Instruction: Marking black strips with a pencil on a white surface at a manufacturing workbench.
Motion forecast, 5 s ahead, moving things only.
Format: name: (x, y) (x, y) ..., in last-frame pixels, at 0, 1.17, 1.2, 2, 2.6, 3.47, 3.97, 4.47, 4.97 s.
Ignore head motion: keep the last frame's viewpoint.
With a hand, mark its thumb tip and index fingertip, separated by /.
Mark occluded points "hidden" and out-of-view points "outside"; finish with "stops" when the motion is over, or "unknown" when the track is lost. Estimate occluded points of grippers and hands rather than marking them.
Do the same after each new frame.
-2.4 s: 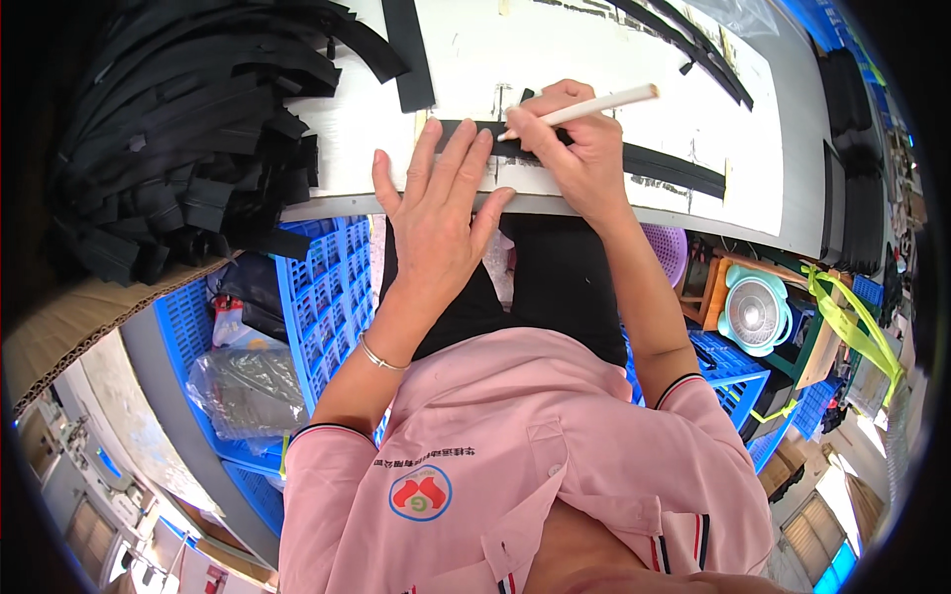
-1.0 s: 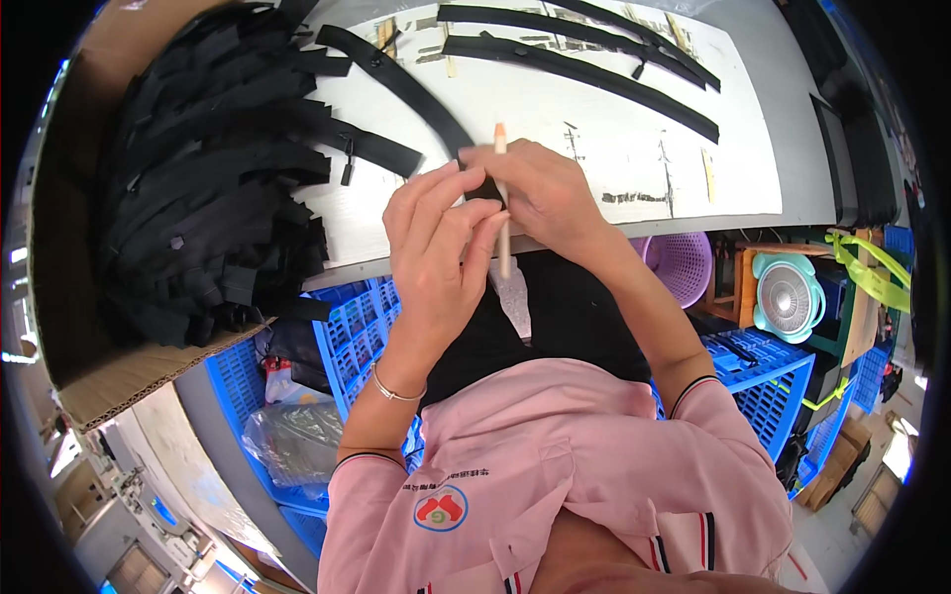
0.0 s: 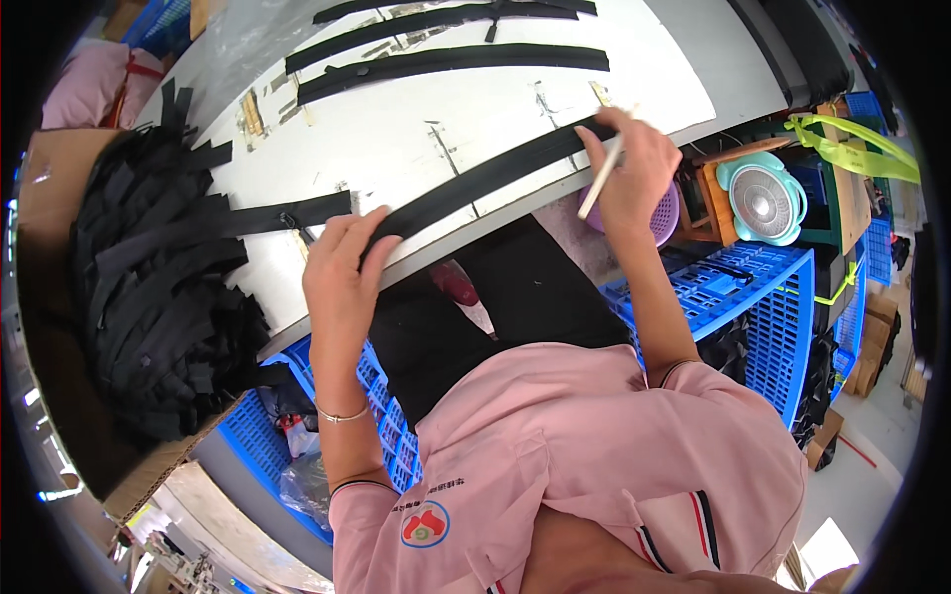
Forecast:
white marking pencil: (603, 171) (609, 167) (610, 169) (627, 81) (609, 90) (620, 86) (544, 95) (510, 115) (501, 117)
black zipper strip: (483, 178) (440, 167) (442, 165) (463, 160) (458, 161) (461, 164) (451, 168) stops
left hand: (390, 242)/(378, 211) (480, 239)/(442, 179) (503, 234)/(468, 169) (514, 221)/(488, 161) (515, 221)/(489, 163) (500, 232)/(452, 174) stops
right hand: (587, 132)/(618, 108) (588, 135)/(589, 124) (587, 135)/(588, 125) (576, 89)/(562, 98) (559, 98)/(550, 102) (576, 99)/(571, 120) (484, 111)/(474, 123) (453, 134)/(457, 142) (455, 149)/(463, 160)

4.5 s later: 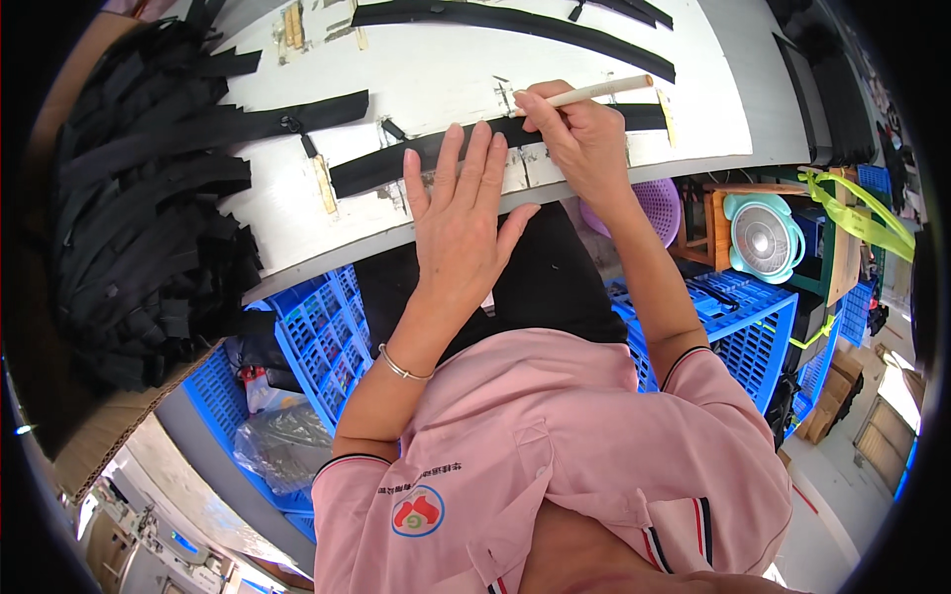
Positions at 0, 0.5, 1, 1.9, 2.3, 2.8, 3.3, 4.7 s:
white marking pencil: (582, 95) (573, 95) (595, 93) (455, 92) (449, 110) (476, 149) (543, 117) (654, 175)
black zipper strip: (505, 132) (503, 131) (497, 133) (499, 134) (500, 135) (494, 133) (495, 53) (514, 8)
black zipper strip: (223, 128) (223, 128) (223, 128) (223, 128) (223, 128) (223, 128) (224, 129) (519, 118)
left hand: (529, 210)/(499, 140) (530, 208)/(500, 141) (437, 220)/(381, 167) unknown
right hand: (522, 97)/(517, 106) (519, 112)/(519, 126) (543, 99)/(536, 121) (394, 126)/(399, 131) (389, 147)/(401, 146) (419, 169)/(419, 160) (535, 94)/(518, 63) (640, 145)/(654, 119)

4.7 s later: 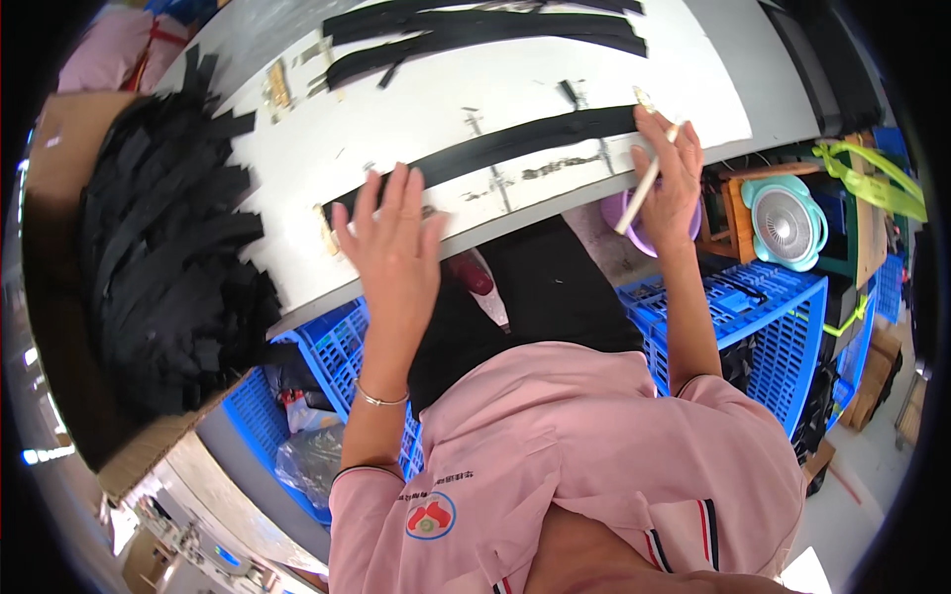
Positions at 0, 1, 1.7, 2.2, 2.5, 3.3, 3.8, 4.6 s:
white marking pencil: (648, 178) (527, 145) (437, 143) (432, 148) (496, 121) (553, 98) (522, 97) (640, 68)
black zipper strip: (483, 150) (433, 177) (440, 177) (447, 173) (447, 171) (474, 159) (484, 156) (495, 148)
left hand: (435, 215)/(415, 172) (428, 241)/(384, 207) (432, 238)/(387, 205) (431, 239)/(386, 203) (429, 242)/(385, 207) (500, 201)/(476, 158) (494, 198)/(472, 159) (576, 132)/(573, 114)
right hand: (631, 149)/(640, 120) (455, 149)/(442, 137) (381, 173)/(396, 172) (383, 193)/(400, 190) (432, 151)/(440, 161) (489, 116)/(498, 124) (484, 131)/(494, 141) (592, 75)/(591, 91)

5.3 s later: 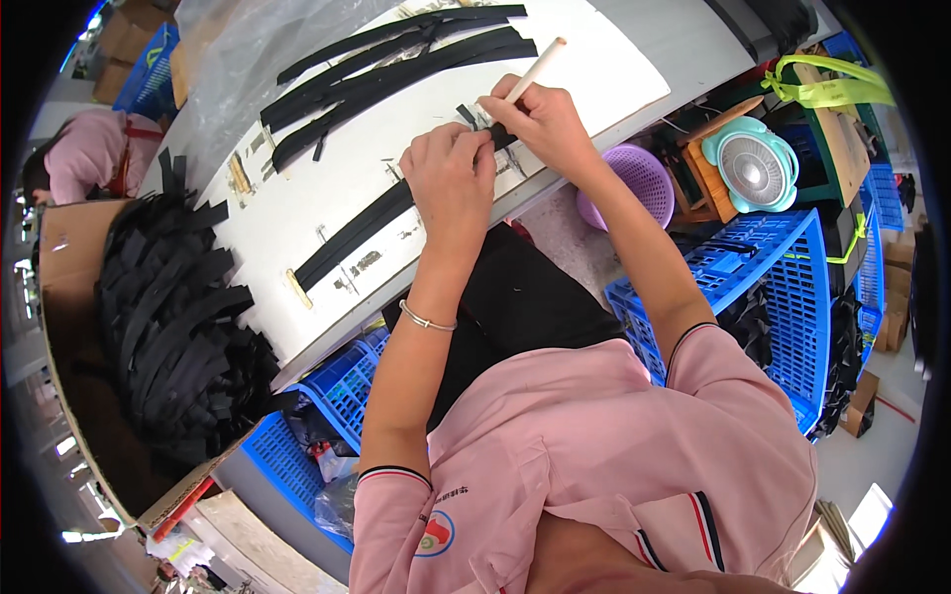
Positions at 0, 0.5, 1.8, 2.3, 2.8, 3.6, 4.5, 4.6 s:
white marking pencil: (528, 80) (523, 90) (572, 74) (572, 149) (545, 190) (565, 98) stops
black zipper strip: (416, 184) (421, 187) (375, 132) stops
black zipper strip: hidden hidden hidden (339, 208) (389, 205) (420, 198) stops
left hand: (487, 148)/(484, 141) (488, 147)/(484, 138) (229, 253)/(227, 249) (474, 175)/(453, 144) (466, 237)/(431, 185) (492, 240)/(461, 184) unknown
right hand: (484, 106)/(494, 115) (491, 121)/(500, 127) (520, 86)/(518, 96) (512, 112)/(502, 93) (517, 173)/(509, 137) (512, 108)/(506, 114) (511, 120)/(515, 135) (513, 118)/(516, 135)

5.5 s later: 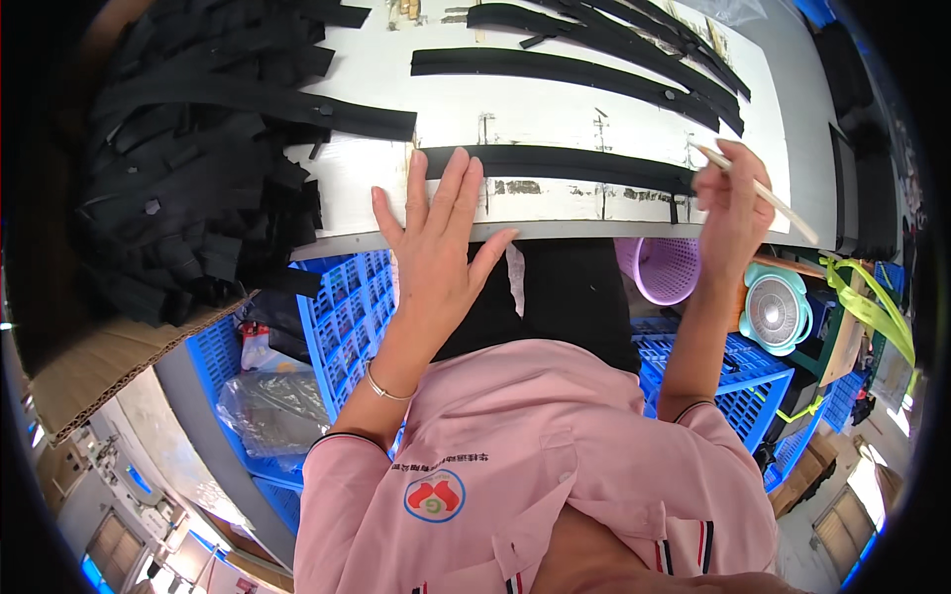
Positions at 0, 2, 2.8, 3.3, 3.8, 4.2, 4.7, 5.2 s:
white marking pencil: (758, 190) (677, 144) (662, 143) (687, 237) (680, 146) (659, 252) (719, 251) (727, 242)
black zipper strip: (580, 163) (578, 163) (581, 163) (576, 167) (595, 72) stops
black zipper strip: (260, 99) (260, 99) (260, 99) (260, 99) (432, 138) (583, 150) (613, 158) (583, 167)
left hand: (508, 236)/(475, 164) (502, 231)/(470, 169) (583, 211)/(580, 165) (388, 160)/(421, 108) (518, 146)/(526, 125) (631, 215)/(639, 154) (533, 223)/(493, 142) (506, 242)/(456, 164)
right hand: (734, 157)/(711, 152) (624, 127)/(617, 144) (607, 144)/(606, 159) (648, 186)/(651, 168) (660, 108)/(667, 81) (636, 213)/(661, 180) (710, 213)/(711, 187) (711, 193)/(710, 170)

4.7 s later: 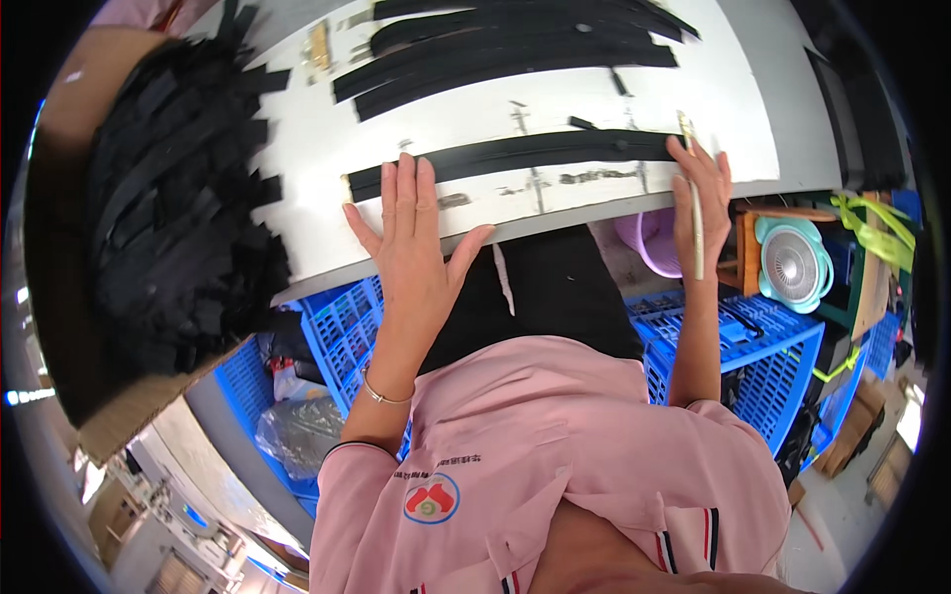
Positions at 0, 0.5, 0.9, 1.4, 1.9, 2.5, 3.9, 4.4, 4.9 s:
white marking pencil: (695, 215) (693, 204) (492, 137) (480, 151) (480, 150) (611, 123) (694, 125) stops
black zipper strip: (520, 151) (482, 173) (479, 171) (467, 174) (477, 172) (498, 165) (516, 160) (543, 150) (549, 151)
left hand: (484, 229)/(421, 164) (461, 254)/(394, 193) (466, 252)/(401, 192) (466, 253)/(399, 191) (467, 252)/(402, 193) (461, 254)/(395, 195) (529, 238)/(495, 176) (595, 184)/(596, 151) (612, 155)/(614, 140)
right hand: (677, 175)/(672, 147) (663, 154)/(657, 129) (430, 149)/(428, 152) (413, 166)/(421, 162) (425, 178)/(429, 182) (554, 117)/(545, 130) (640, 118)/(624, 137) (642, 105)/(634, 118) (641, 109)/(635, 122)

